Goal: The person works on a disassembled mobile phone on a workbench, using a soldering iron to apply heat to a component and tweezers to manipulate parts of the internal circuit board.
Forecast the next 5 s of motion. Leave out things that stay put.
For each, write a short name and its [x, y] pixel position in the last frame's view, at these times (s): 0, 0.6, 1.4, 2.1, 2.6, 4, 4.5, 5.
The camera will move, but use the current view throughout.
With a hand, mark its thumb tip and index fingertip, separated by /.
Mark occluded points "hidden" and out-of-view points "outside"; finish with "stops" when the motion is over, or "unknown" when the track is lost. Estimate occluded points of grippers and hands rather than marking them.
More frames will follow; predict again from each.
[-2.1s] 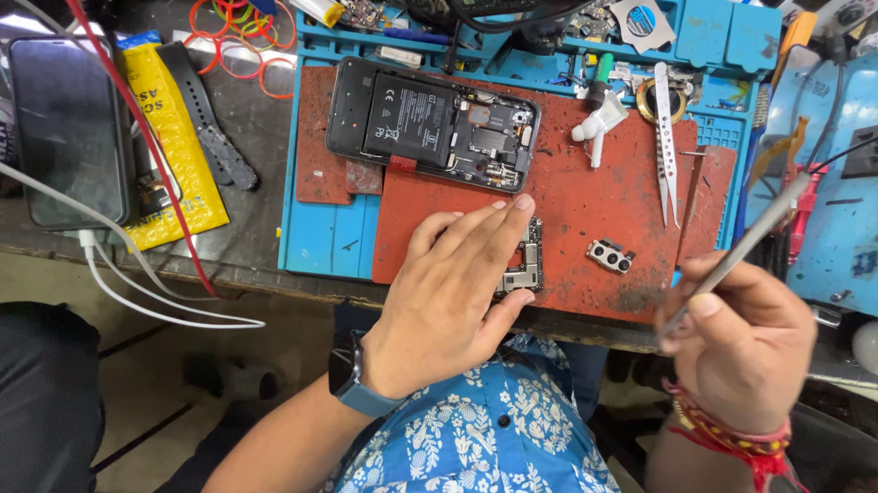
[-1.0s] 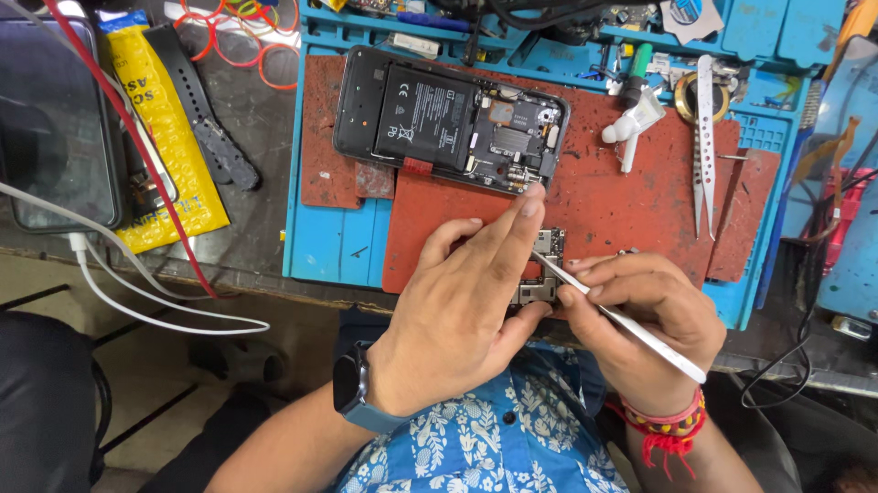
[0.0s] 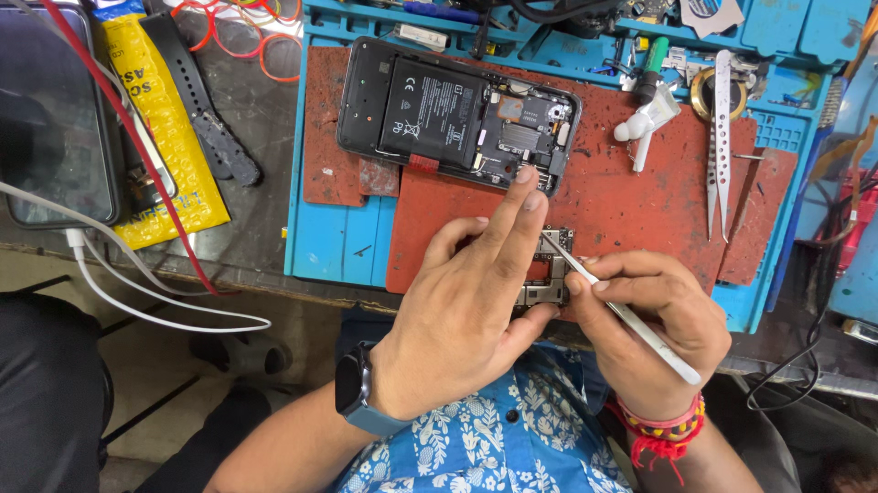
plain straight metal tweezers: [621, 310] [621, 314] [617, 317] [595, 324] [605, 318] [587, 320] [654, 325] [652, 324]
phone circuit board: [549, 274] [549, 274] [549, 274] [549, 274] [549, 274] [549, 274] [541, 277] [533, 284]
left hand: [548, 318]/[528, 194] [550, 317]/[529, 196] [547, 319]/[531, 193] [546, 311]/[527, 186] [548, 312]/[530, 190] [552, 305]/[528, 195] [519, 316]/[538, 196] [539, 320]/[535, 196]
right hand: [574, 282]/[600, 290] [573, 282]/[599, 292] [569, 285]/[595, 292] [548, 289]/[577, 297] [560, 279]/[594, 286] [551, 282]/[577, 284] [613, 283]/[633, 290] [601, 291]/[632, 297]

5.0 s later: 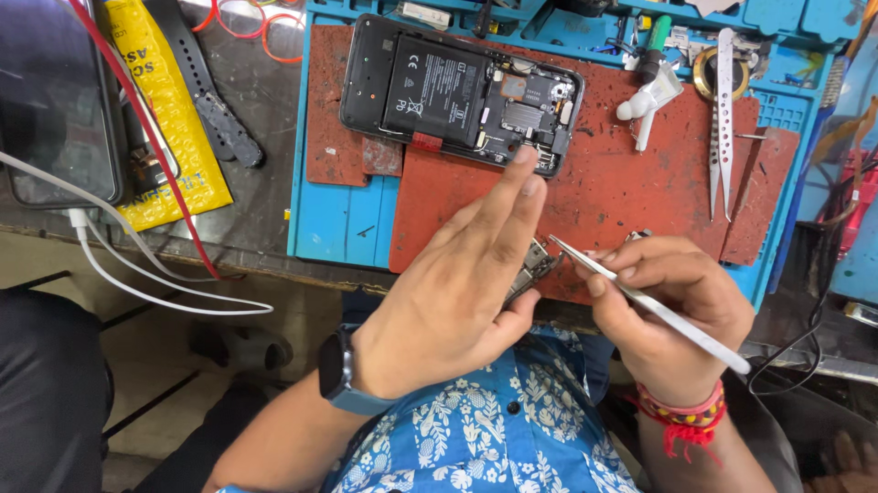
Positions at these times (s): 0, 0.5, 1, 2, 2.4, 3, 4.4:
plain straight metal tweezers: [649, 304] [638, 307] [640, 303] [812, 202] [782, 140] stops
perforated curved-tip tweezers: [722, 123] [722, 123] [722, 123] [722, 123] [708, 125] [763, 279] [602, 324]
phone circuit board: [530, 271] [515, 277] [515, 276] [522, 293] [522, 291] [521, 290] [516, 282]
left hand: [536, 306]/[530, 177] [517, 311]/[504, 175] [517, 310]/[511, 176] [521, 307]/[533, 179] [519, 308]/[529, 180] [518, 307]/[530, 187] [521, 306]/[518, 188]
right hand: [598, 278]/[629, 283] [588, 287]/[623, 277] [590, 288]/[619, 275] [793, 187]/[831, 169] [703, 178]/[737, 145] [716, 273]/[785, 244] [551, 288]/[590, 293]

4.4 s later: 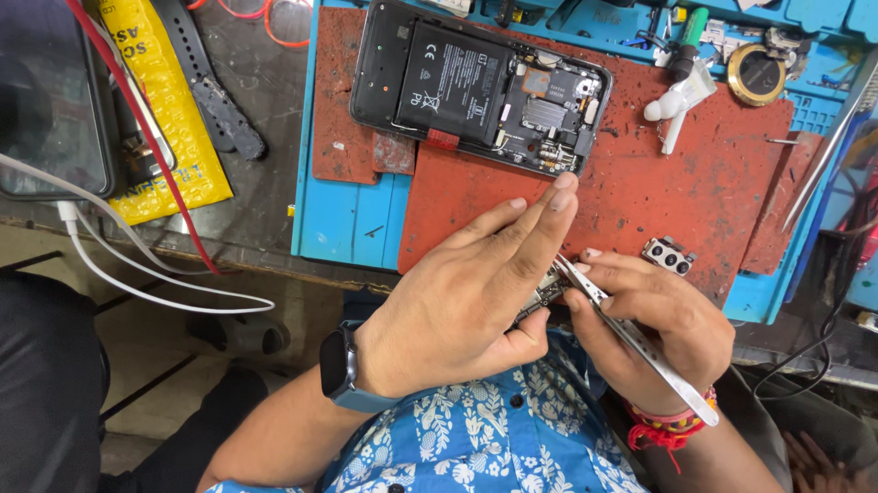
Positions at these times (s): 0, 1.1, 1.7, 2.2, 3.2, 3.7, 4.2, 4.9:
perforated curved-tip tweezers: [637, 340] [650, 329] [626, 343] [623, 345] [607, 347] [697, 356] [676, 357] [673, 346]
phone circuit board: [545, 290] [547, 292] [549, 290] [549, 291] [541, 290] [548, 276] [541, 274] [533, 262]
left hand: [539, 308]/[548, 189] [537, 311]/[554, 194] [539, 311]/[557, 197] [537, 311]/[555, 196] [547, 314]/[550, 188] [559, 318]/[572, 201] [555, 316]/[560, 200] [557, 289]/[503, 168]
right hand: [569, 289]/[612, 297] [584, 286]/[626, 289] [563, 293]/[614, 300] [561, 298]/[613, 303] [551, 299]/[603, 309] [633, 300]/[680, 297] [603, 304]/[655, 291] [607, 308]/[643, 296]

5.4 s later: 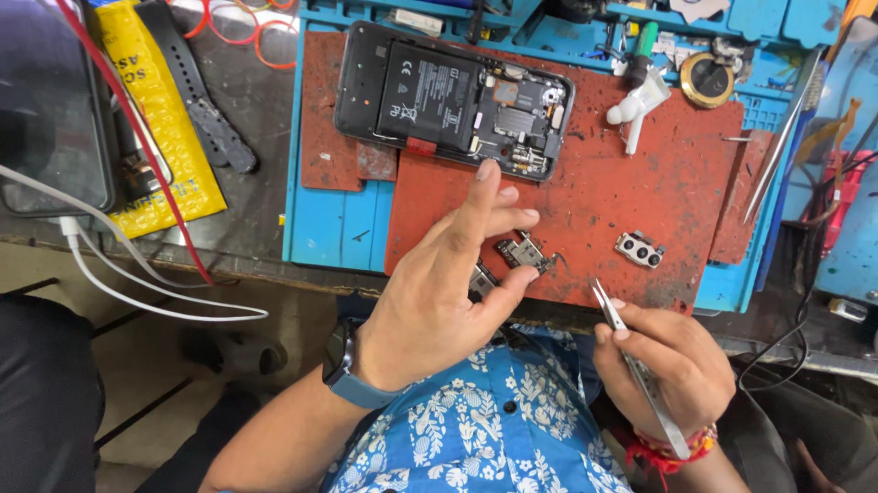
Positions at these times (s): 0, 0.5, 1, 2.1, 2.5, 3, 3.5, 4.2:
perforated curved-tip tweezers: [641, 371] [735, 343] [759, 342] [858, 356] [841, 365] [687, 356] [617, 354] [607, 353]
phone circuit board: [510, 262] [510, 262] [510, 262] [510, 262] [510, 262] [510, 262] [535, 259] [534, 261]
left hand: [530, 274]/[484, 157] [532, 269]/[489, 159] [497, 257]/[479, 154] [485, 246]/[454, 126] [499, 267]/[470, 131] [532, 293]/[519, 160] [532, 301]/[557, 202] [538, 295]/[562, 184]
right hand: [600, 321]/[628, 331] [696, 319]/[715, 318] [721, 317]/[737, 315] [837, 341]/[841, 334] [807, 342]/[826, 345] [630, 336]/[657, 326] [570, 321]/[602, 333] [559, 324]/[587, 329]

